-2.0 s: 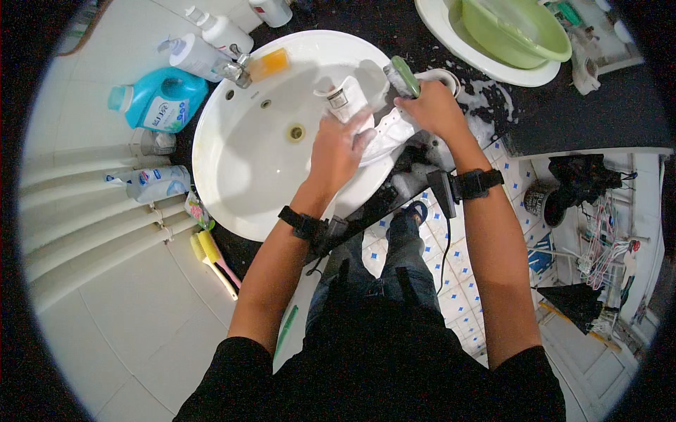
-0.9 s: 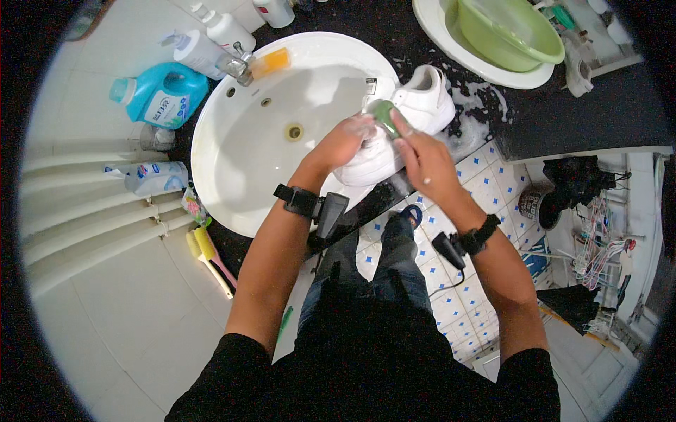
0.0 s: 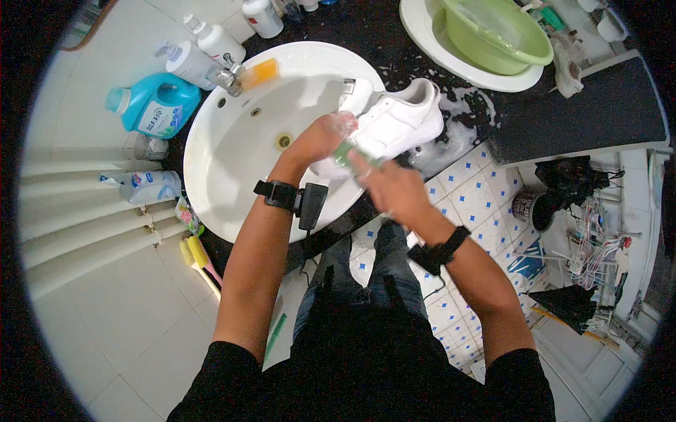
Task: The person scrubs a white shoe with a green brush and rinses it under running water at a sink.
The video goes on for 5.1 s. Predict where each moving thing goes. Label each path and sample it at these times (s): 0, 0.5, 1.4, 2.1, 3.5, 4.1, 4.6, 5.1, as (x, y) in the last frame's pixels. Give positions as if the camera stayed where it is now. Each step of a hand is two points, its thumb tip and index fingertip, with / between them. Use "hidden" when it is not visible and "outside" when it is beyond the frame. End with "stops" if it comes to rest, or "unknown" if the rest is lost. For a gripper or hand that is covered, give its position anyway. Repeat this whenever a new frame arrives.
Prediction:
white sneaker: (387, 126) (376, 116) (347, 100) (365, 93) (385, 102) (385, 100) (387, 101) (391, 101)
green scrubbing brush: (348, 156) (396, 106) (382, 158) (391, 150) (413, 144) (405, 169) (406, 154) (421, 139)
left hand: (353, 124)/(353, 126) (365, 105)/(358, 120) (329, 107)/(337, 109) (355, 96)/(354, 109) (378, 99)/(370, 112) (377, 97)/(369, 109) stops
right hand: (372, 183)/(363, 158) (405, 136)/(403, 106) (385, 182)/(392, 151) (394, 167)/(401, 142) (412, 165)/(425, 144) (397, 191)/(415, 168) (395, 176)/(415, 152) (407, 165)/(425, 143)

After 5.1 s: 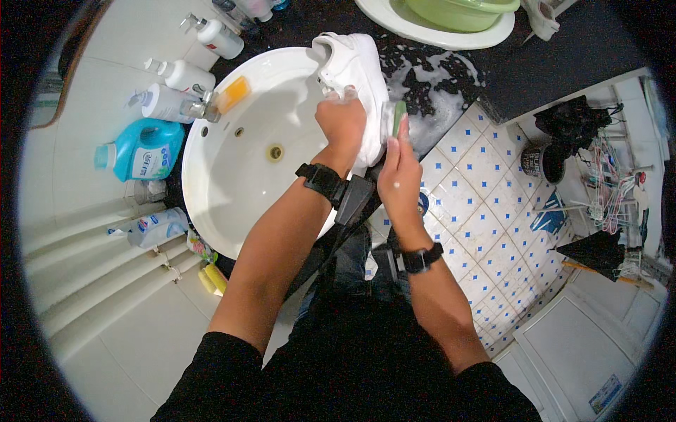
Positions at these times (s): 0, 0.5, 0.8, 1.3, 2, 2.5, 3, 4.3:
white sneaker: (360, 89) (360, 89) (359, 89) (357, 87) (358, 92) (357, 90) (358, 92) (381, 99)
green scrubbing brush: (397, 118) (381, 157) (386, 148) (386, 113) (381, 84) (388, 117) (386, 84) (323, 106)
left hand: (349, 88)/(341, 97) (347, 88)/(344, 100) (349, 89)/(346, 101) (348, 89)/(343, 105) (353, 96)/(343, 112) (353, 96)/(345, 114) (353, 92)/(345, 110) (382, 140)/(378, 121)
right hand: (391, 149)/(403, 121) (382, 170)/(396, 144) (386, 168)/(398, 139) (391, 127)/(398, 101) (387, 94)/(390, 71) (398, 133)/(396, 111) (395, 101)/(395, 81) (343, 126)/(332, 102)

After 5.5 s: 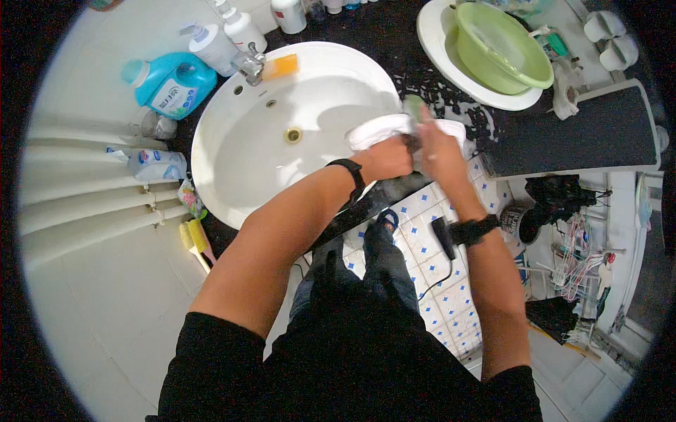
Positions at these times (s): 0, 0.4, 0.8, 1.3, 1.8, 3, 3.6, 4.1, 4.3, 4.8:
white sneaker: (404, 130) (390, 123) (398, 112) (365, 128) (365, 140) (352, 139) (357, 170) (373, 146) (382, 145) (367, 142)
green scrubbing brush: (414, 110) (402, 99) (434, 99) (409, 112) (422, 132) (417, 134) (406, 111) (438, 139) (441, 142) (445, 143)
left hand: (401, 164)/(404, 160) (399, 161)/(402, 158) (379, 150)/(378, 148) (344, 159)/(365, 148) (393, 151)/(382, 105) (406, 167)/(415, 106) (401, 153)/(394, 92) (273, 86)/(323, 0) unknown
right hand: (417, 127)/(416, 111) (410, 119)/(409, 96) (424, 123)/(424, 128) (368, 138)/(377, 142) (403, 159)/(405, 146) (421, 151)/(420, 134) (386, 146)/(417, 107) (410, 162)/(444, 140) (411, 166)/(447, 144) (413, 163)/(448, 146)

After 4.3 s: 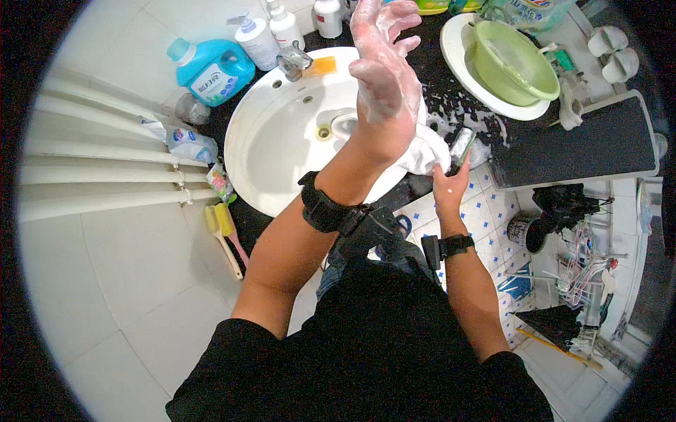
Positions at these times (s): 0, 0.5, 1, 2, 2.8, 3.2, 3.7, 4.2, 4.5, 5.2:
white sneaker: (410, 146) (396, 142) (398, 138) (412, 121) (415, 115) (406, 116) (408, 107) (394, 104) (375, 106) (391, 114)
green scrubbing brush: (462, 146) (465, 146) (465, 144) (437, 108) (404, 117) (424, 106) (435, 110) (399, 120) (410, 100) (451, 99)
right hand: (435, 165)/(466, 148) (437, 163)/(467, 150) (438, 159)/(466, 149) (426, 138)/(435, 110) (419, 143)/(422, 116) (420, 140)/(423, 114) (439, 134)/(443, 115) (409, 142)/(415, 113) (400, 139)/(420, 98) (441, 119)/(439, 118)

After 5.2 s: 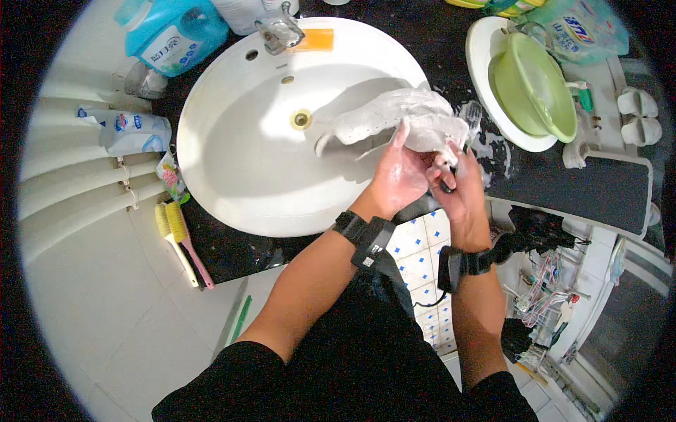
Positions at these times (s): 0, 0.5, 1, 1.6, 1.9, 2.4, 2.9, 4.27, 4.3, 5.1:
white sneaker: (391, 119) (414, 125) (441, 135) (451, 133) (454, 132) (451, 125) (457, 128) (435, 140) (437, 141) (427, 130)
green scrubbing brush: (470, 119) (487, 171) (474, 183) (490, 181) (482, 176) (480, 174) (494, 185) (500, 167) (501, 169) (478, 147)
left hand: (401, 118)/(443, 131) (449, 167)/(440, 166) (437, 179)/(441, 171) (461, 164)/(469, 164) (461, 165)/(470, 166) (460, 154)/(471, 157) (474, 155)/(485, 155) (460, 160)/(462, 147) (461, 151)/(470, 146) (456, 133)/(472, 140)
right hand: (450, 141)/(447, 138) (458, 189)/(457, 190) (449, 197)/(444, 204) (483, 209)/(484, 209) (473, 192)/(491, 177) (470, 189)/(486, 173) (478, 188)/(485, 187) (483, 173)/(487, 160) (484, 174)/(489, 162) (472, 169)/(491, 147)

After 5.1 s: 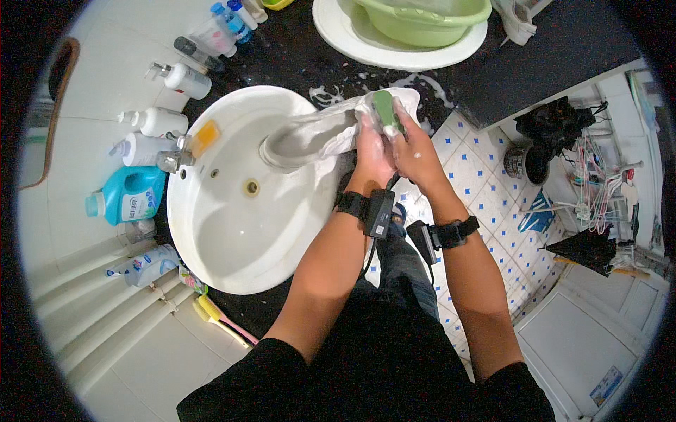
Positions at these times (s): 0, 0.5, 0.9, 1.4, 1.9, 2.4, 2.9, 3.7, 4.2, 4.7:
white sneaker: (336, 130) (338, 126) (331, 127) (341, 128) (344, 131) (349, 110) (353, 104) stops
green scrubbing brush: (383, 109) (380, 109) (368, 117) (414, 114) (408, 125) (389, 148) (395, 128) (401, 132) (398, 115) (393, 117)
left hand: (362, 110)/(387, 102) (369, 114)/(386, 107) (368, 119)/(387, 116) (370, 125)/(389, 122) (382, 149)/(387, 141) (377, 129)/(399, 122) (383, 128)/(395, 122) (382, 121)/(397, 113) (377, 118)/(399, 107) (384, 118)/(401, 113)
right hand: (394, 132)/(397, 97) (395, 130)/(399, 101) (394, 134)/(397, 108) (418, 135)/(425, 110) (419, 152)/(427, 122) (403, 175)/(411, 145) (400, 154)/(410, 124) (414, 156)/(417, 127) (412, 149)/(412, 118) (410, 150)/(408, 119)

